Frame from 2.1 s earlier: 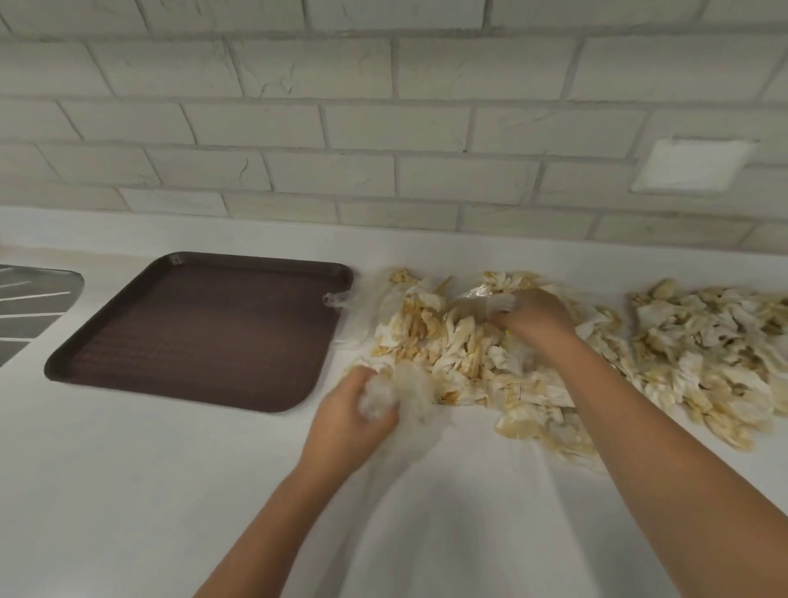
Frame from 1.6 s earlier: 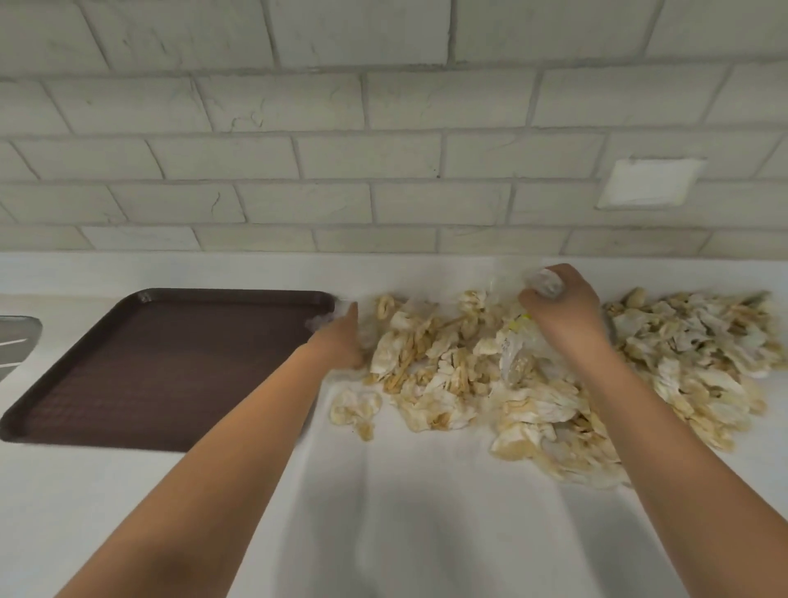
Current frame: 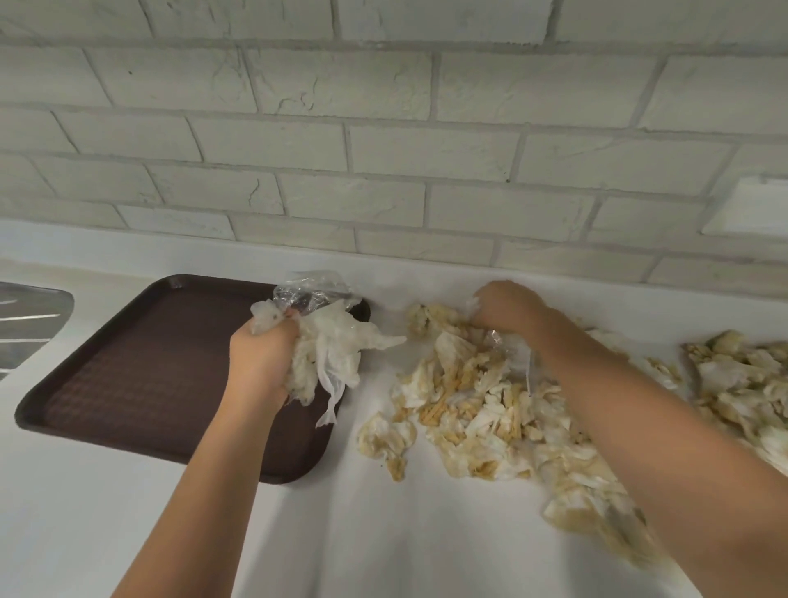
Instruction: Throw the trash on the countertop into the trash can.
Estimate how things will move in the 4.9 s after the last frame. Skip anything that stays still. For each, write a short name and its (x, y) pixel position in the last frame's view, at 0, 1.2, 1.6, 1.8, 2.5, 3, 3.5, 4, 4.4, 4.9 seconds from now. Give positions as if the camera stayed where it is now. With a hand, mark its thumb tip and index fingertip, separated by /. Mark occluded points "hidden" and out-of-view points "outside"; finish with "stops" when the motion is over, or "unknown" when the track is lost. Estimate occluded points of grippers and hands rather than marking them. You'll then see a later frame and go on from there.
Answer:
crumpled clear plastic wrap: (320, 339) outside hidden hidden outside outside outside outside outside outside
clear plastic bag with yellow label: (507, 351) outside hidden hidden outside outside outside outside outside outside
left hand: (296, 326)/(296, 325) (684, 563)/(698, 557) unknown
right hand: (469, 320)/(476, 308) outside unknown

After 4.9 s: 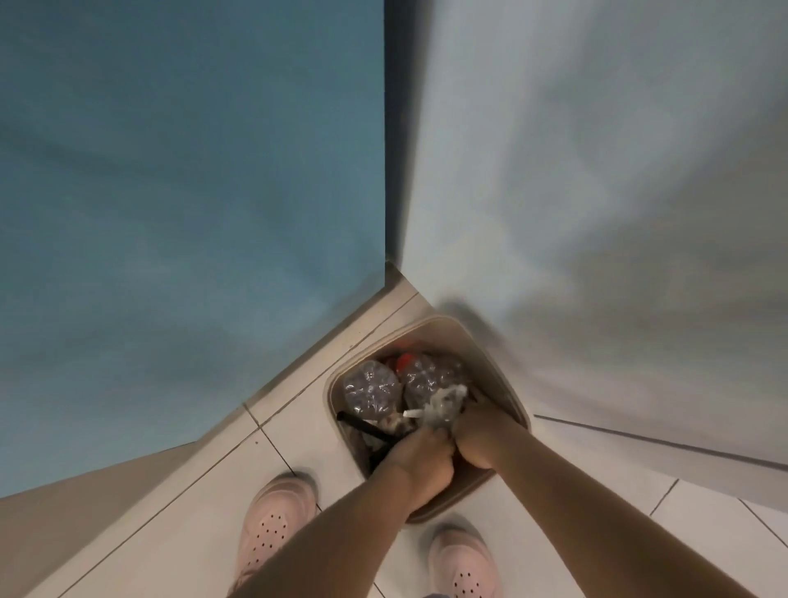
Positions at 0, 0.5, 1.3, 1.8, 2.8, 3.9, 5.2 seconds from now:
crumpled clear plastic wrap: (433, 413) (429, 423) (473, 508) stops
left hand: (435, 463)/(437, 450) (433, 469)/(454, 456) unknown

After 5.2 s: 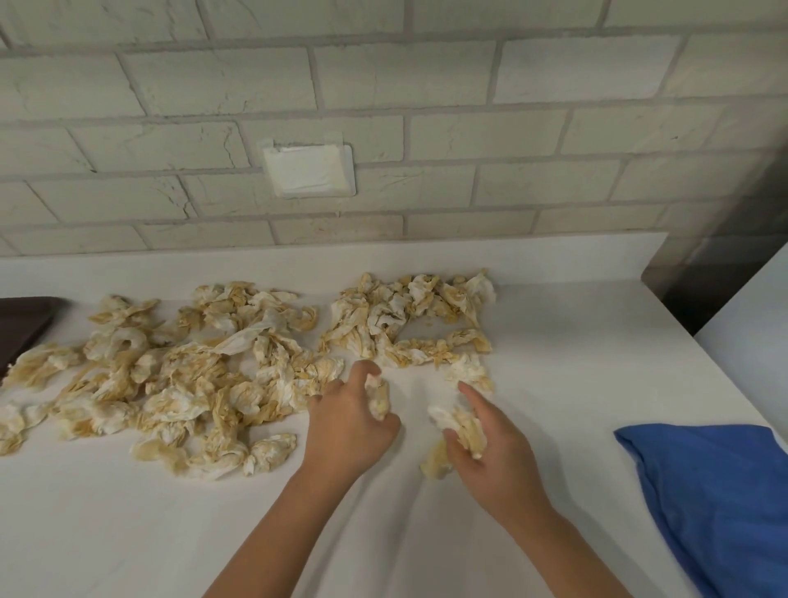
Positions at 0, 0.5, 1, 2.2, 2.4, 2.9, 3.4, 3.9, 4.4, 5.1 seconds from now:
small wad of stained tissues: (376, 398) (391, 441) (388, 473) outside outside outside outside outside stops
wad of stained tissues: (456, 434) (475, 422) (468, 425) outside outside outside outside outside stops
left hand: (394, 406)/(383, 372) (395, 451)/(395, 425) (390, 476)/(379, 469) outside outside outside outside outside (404, 569)/(405, 525) (425, 313)/(420, 281)
right hand: (444, 431)/(455, 387) (459, 424)/(461, 395) (456, 428)/(470, 416) outside outside outside outside outside (492, 579)/(505, 513) (433, 301)/(457, 271)

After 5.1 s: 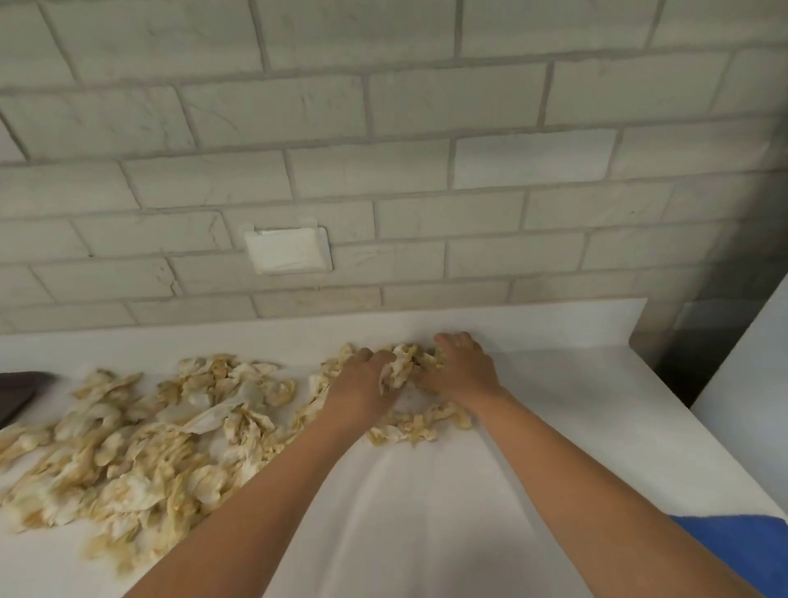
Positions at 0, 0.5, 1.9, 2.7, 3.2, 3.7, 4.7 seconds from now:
small clump of stained tissues: (394, 367) (409, 369) (429, 422) (429, 588) outside outside outside
clump of stained tissues: (433, 364) (454, 368) (463, 422) outside outside outside outside
left hand: (398, 386)/(394, 353) (408, 367)/(408, 350) (432, 427)/(433, 401) outside/(452, 582) outside outside outside
right hand: (410, 372)/(436, 340) (440, 374)/(456, 359) (447, 413)/(445, 408) outside outside outside outside

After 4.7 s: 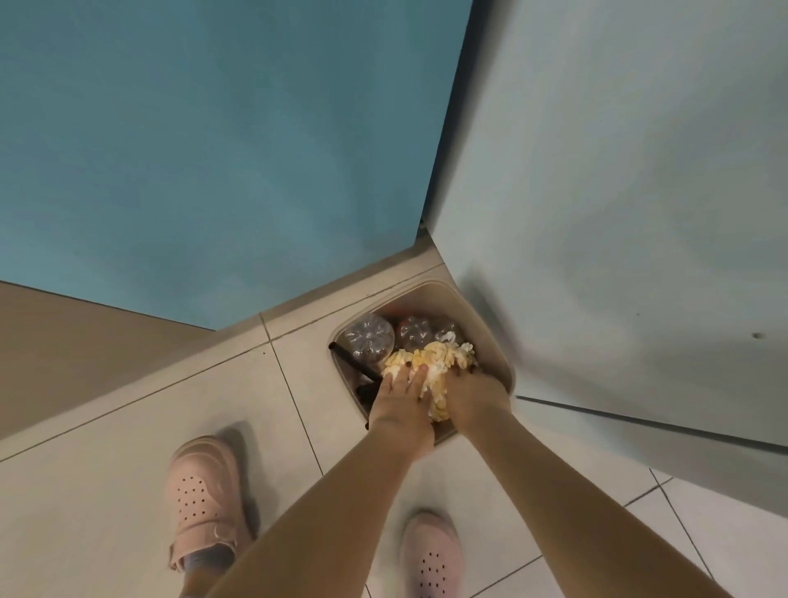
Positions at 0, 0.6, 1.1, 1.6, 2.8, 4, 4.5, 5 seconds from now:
small clump of stained tissues: (411, 367) (419, 397) stops
clump of stained tissues: (449, 364) (445, 384) stops
left hand: (418, 417)/(431, 377) (353, 353)/(387, 337) unknown
right hand: (453, 385)/(451, 379) (397, 300)/(406, 258) unknown

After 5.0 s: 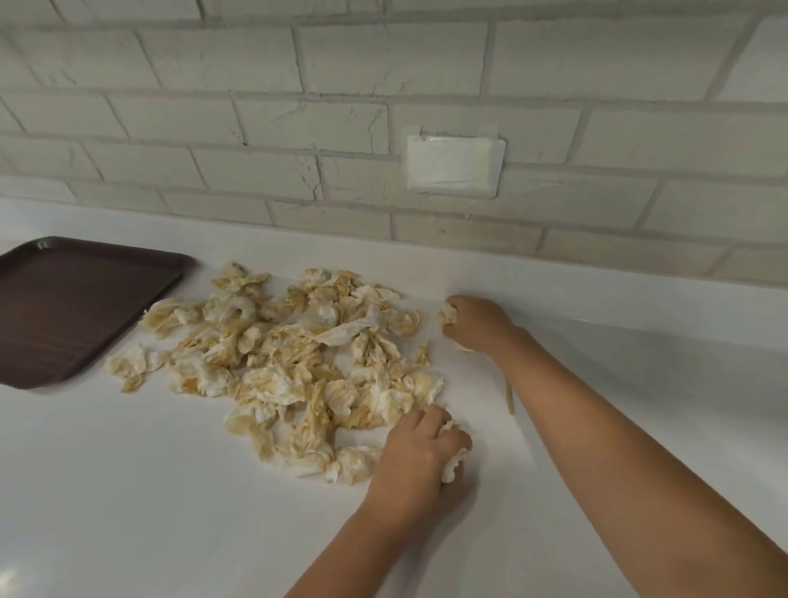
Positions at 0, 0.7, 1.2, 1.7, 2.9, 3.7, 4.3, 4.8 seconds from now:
crumpled stained tissues: (454, 459) (486, 542) hidden outside outside outside hidden hidden
large bunch of stained tissues: (452, 321) outside hidden outside outside outside hidden hidden
left hand: (461, 468)/(468, 449) (503, 546)/(492, 533) unknown
right hand: (446, 325)/(452, 300) outside unknown

